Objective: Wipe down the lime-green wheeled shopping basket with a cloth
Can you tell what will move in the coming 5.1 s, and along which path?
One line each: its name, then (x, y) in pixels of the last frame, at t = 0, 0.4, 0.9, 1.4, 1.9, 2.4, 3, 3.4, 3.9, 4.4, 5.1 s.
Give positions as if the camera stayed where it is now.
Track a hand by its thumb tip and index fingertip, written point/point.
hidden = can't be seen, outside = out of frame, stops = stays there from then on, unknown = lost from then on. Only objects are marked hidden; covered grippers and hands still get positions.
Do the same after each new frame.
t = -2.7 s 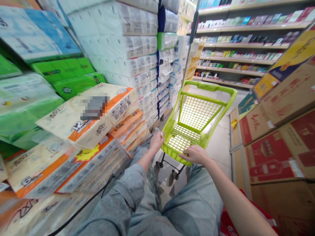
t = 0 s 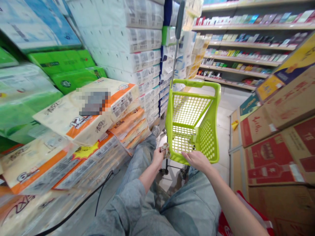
crumpled patterned cloth: (165, 150) (165, 133) (168, 145) (171, 155) (169, 146) (175, 147) (172, 133) (174, 142) (173, 130) (176, 150) (174, 146)
left hand: (168, 149)/(168, 149) (167, 134)/(169, 133) (170, 147)/(172, 144) (172, 155)/(174, 152) (170, 149)/(171, 147) (176, 149)/(177, 145) (175, 135)/(173, 133) (176, 146)/(177, 140) (174, 131)/(177, 129) (176, 156)/(181, 150) (174, 146)/(176, 143)
right hand: (183, 152)/(190, 162) (182, 152)/(188, 162) (185, 152)/(192, 160) (179, 143)/(176, 148) (176, 151)/(180, 157) (182, 154)/(188, 163) (181, 158)/(186, 166) (181, 159)/(186, 166) (180, 159)/(185, 166) (183, 157)/(187, 165) (180, 154)/(184, 160)

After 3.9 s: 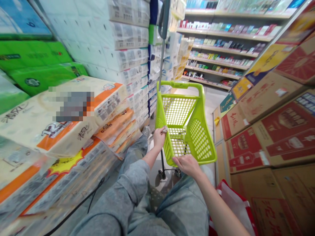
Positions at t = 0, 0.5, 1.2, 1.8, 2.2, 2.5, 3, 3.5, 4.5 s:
crumpled patterned cloth: (164, 130) (169, 151) (166, 146) (168, 143) (164, 138) (167, 132) (174, 144) (167, 148) hidden
left hand: (165, 132)/(168, 129) (168, 156)/(173, 150) (166, 146)/(167, 143) (168, 145)/(169, 141) (164, 139)/(165, 137) (168, 133)/(169, 130) (175, 146)/(177, 142) (167, 149)/(169, 147) unknown
right hand: (173, 159)/(178, 165) (176, 157)/(180, 164) (172, 154)/(176, 159) (176, 154)/(181, 160) (179, 154)/(184, 160) (181, 154)/(185, 160) (186, 154)/(190, 161) (190, 156)/(194, 161) (186, 149)/(187, 156)

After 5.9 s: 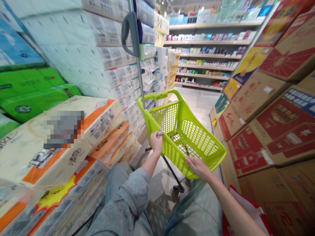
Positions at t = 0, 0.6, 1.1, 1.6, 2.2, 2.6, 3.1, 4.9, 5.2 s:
crumpled patterned cloth: hidden (163, 137) (164, 135) (161, 131) (149, 121) (157, 136) (163, 139) (166, 155) (168, 152)
right hand: (185, 159)/(188, 166) (184, 152)/(188, 162) (178, 144)/(178, 150) (178, 146)/(179, 150) (178, 146)/(179, 150) (179, 147)/(179, 152) (179, 148)/(180, 153) (180, 144)/(180, 150) (180, 144)/(180, 149)

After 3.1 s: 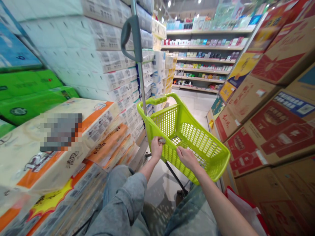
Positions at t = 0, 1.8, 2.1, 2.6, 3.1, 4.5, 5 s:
lime-green wheeled shopping basket: (181, 139) (179, 133) (180, 133) (181, 135) (183, 138) (175, 136) (171, 136)
crumpled patterned cloth: (161, 141) (165, 158) (166, 154) (167, 146) (161, 149) (142, 131) (140, 140)
left hand: (159, 142)/(161, 140) (167, 153)/(165, 154) (168, 152)/(166, 152) (171, 150)/(171, 149) (160, 149)/(160, 147) (142, 132)/(141, 131) (138, 139)/(138, 138)

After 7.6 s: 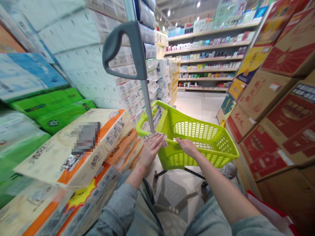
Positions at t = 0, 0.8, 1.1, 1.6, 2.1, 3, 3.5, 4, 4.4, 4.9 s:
lime-green wheeled shopping basket: (186, 140) (187, 139) (188, 139) (188, 139) (185, 139) (184, 132) (182, 131) (181, 131) stops
crumpled patterned cloth: (156, 138) (156, 129) (156, 130) (159, 131) (157, 130) (165, 126) (163, 92) (166, 136) (158, 139) (163, 139)
left hand: (160, 147)/(167, 140) (147, 131)/(152, 127) (155, 130)/(151, 128) (161, 126)/(158, 124) (156, 124)/(156, 126) (164, 123)/(164, 122) (160, 79)/(164, 81) (164, 133)/(166, 130) (153, 142)/(159, 137) (159, 141)/(158, 138)
right hand: (177, 139)/(179, 148) (179, 138)/(182, 148) (179, 138)/(181, 147) (179, 138)/(181, 146) (175, 137)/(177, 146) (174, 132)/(177, 140) (174, 131)/(176, 139) (178, 131)/(180, 138) (180, 131)/(181, 139) (179, 130)/(179, 137)

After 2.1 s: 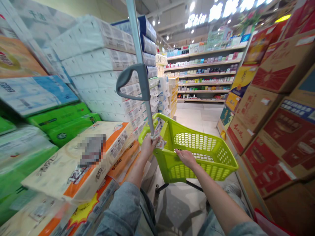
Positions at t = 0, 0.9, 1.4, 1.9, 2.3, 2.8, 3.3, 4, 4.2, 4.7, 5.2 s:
lime-green wheeled shopping basket: (186, 151) (184, 144) (183, 143) (182, 143) (180, 142) (181, 142) (179, 141) (177, 140) (176, 140) (175, 139) (174, 137)
crumpled patterned cloth: (158, 142) (166, 139) (164, 110) (167, 148) (160, 151) (164, 151) (167, 152) (161, 154) (159, 151) (170, 155) (169, 154)
left hand: (158, 137)/(157, 138) (165, 136)/(165, 135) (161, 100)/(164, 101) (166, 145)/(167, 143) (155, 154)/(161, 149) (160, 153)/(160, 150) (166, 154)/(164, 150) (161, 157)/(164, 148) (161, 153)/(165, 146) (168, 158)/(173, 148) (165, 150)/(170, 144)
right hand: (176, 149)/(178, 158) (174, 144)/(178, 152) (175, 143)/(177, 151) (179, 143)/(181, 150) (180, 143)/(182, 151) (180, 142)/(179, 149) (173, 143)/(173, 151) (178, 144)/(180, 151) (181, 143)/(183, 149) (184, 142)/(186, 148) unknown

